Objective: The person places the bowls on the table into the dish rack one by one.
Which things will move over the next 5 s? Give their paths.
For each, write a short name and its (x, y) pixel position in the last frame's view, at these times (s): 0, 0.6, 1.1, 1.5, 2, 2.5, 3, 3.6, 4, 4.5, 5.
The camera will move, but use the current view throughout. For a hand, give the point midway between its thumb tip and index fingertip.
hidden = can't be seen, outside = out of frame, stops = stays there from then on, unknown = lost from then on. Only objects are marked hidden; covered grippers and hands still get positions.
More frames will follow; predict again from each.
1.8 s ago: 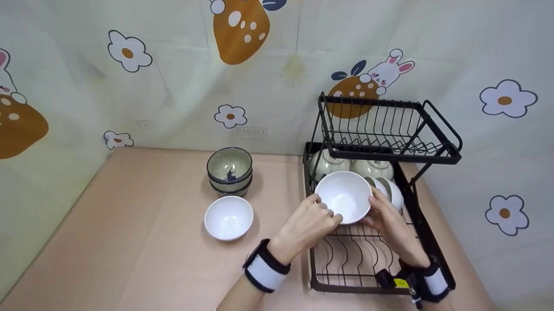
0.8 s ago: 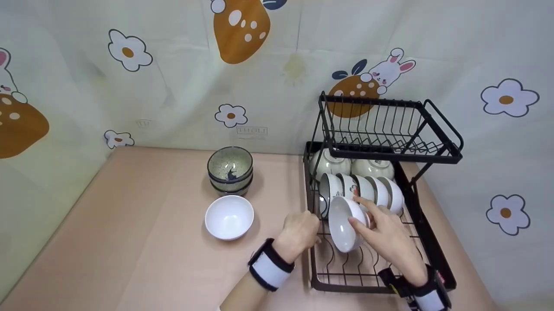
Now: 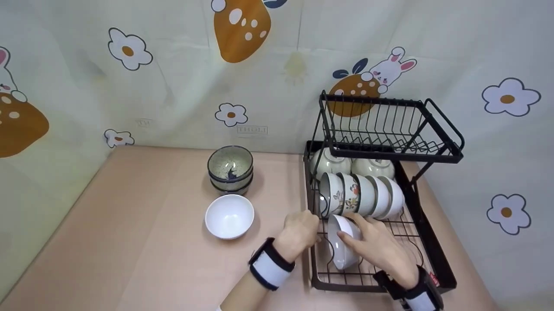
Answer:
white bowl: (229, 217) (229, 217) (229, 217) (229, 217) (231, 218) (233, 219) (235, 220) (301, 202) (329, 201) (342, 198) (355, 202)
right hand: (338, 226) (339, 228) (345, 220) (348, 217) (349, 216) (349, 216) (349, 217) (353, 212) (362, 203) (368, 194) (371, 195)

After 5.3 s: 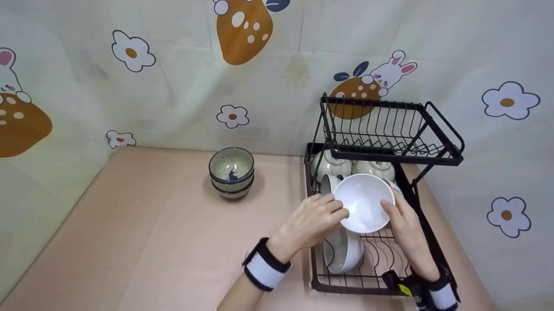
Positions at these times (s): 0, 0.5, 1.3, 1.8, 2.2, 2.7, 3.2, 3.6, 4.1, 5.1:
white bowl: (364, 203) (378, 208) (371, 235) (364, 247) (362, 249) (368, 249) stops
left hand: (341, 224) (314, 229) (309, 241) (309, 240) (308, 240) (309, 238) (277, 189) (246, 178) (239, 185) (241, 175)
right hand: (379, 193) (392, 194) (367, 216) (351, 227) (351, 227) (354, 222) (360, 218) stops

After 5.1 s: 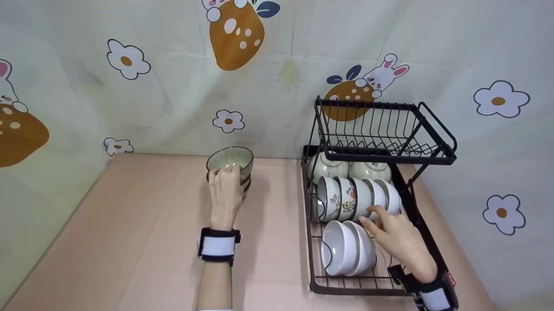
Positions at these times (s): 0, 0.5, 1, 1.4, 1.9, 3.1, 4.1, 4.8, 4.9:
speckled green bowl with blue rim: (230, 163) (272, 168) (326, 196) (348, 204) (357, 205) (400, 219) (378, 246) stops
left hand: (237, 179) (277, 185) (320, 218) (340, 231) (345, 233) (312, 248) stops
right hand: (358, 217) (360, 215) (365, 204) (369, 202) (374, 196) (404, 197) (362, 221) (358, 227) (358, 227)

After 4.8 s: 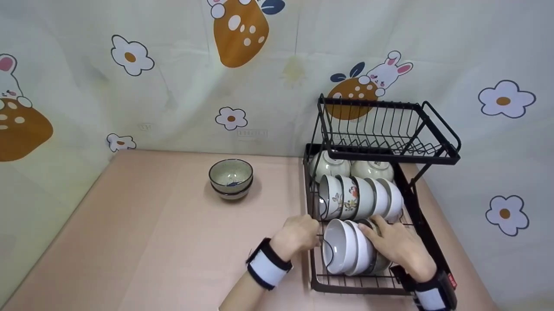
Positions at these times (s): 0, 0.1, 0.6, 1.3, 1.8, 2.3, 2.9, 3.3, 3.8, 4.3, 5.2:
speckled green bowl with blue rim: (230, 175) (230, 175) (230, 175) (230, 175) (230, 175) (231, 173) (236, 167) (253, 158) (286, 168) (332, 191) (360, 203)
left hand: (311, 246) (311, 246) (311, 247) (271, 187) (240, 191) (234, 192) (236, 184) (247, 180) (275, 190) (315, 210) (344, 231)
right hand: (360, 225) (360, 225) (374, 212) (377, 215) (377, 215) (377, 215) (378, 216) (376, 216) (374, 208) (370, 201) (378, 192)

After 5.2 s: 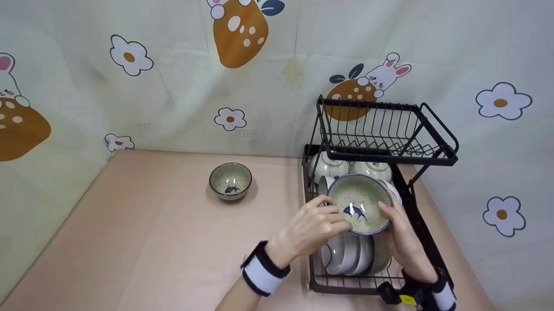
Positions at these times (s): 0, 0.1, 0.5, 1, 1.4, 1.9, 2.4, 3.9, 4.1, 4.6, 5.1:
speckled green bowl with blue rim: (359, 204) (361, 205) (367, 208) (386, 208) (397, 210) (406, 217) (406, 223) (392, 248) (392, 249) (393, 250) (392, 256)
left hand: (343, 231) (345, 232) (351, 234) (336, 225) (319, 235) (313, 246) (312, 247) (312, 246) (312, 246) (312, 246) (312, 241)
right hand: (376, 193) (376, 195) (382, 198) (400, 192) (411, 191) (414, 196) (407, 202) (373, 218) (372, 220) (374, 221) (381, 217)

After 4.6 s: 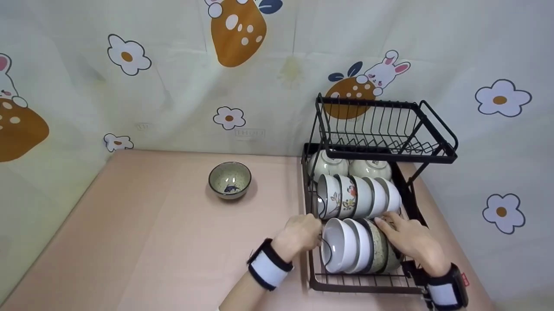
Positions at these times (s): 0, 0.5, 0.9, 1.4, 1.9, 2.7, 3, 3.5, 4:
speckled green bowl with blue rim: (229, 181) (229, 181) (229, 181) (229, 181) (229, 181) (230, 177) (230, 178) (234, 185) (243, 194)
left hand: (312, 245) (312, 240) (300, 222) (267, 193) (245, 191) (237, 197) (236, 197) (236, 204) (242, 207)

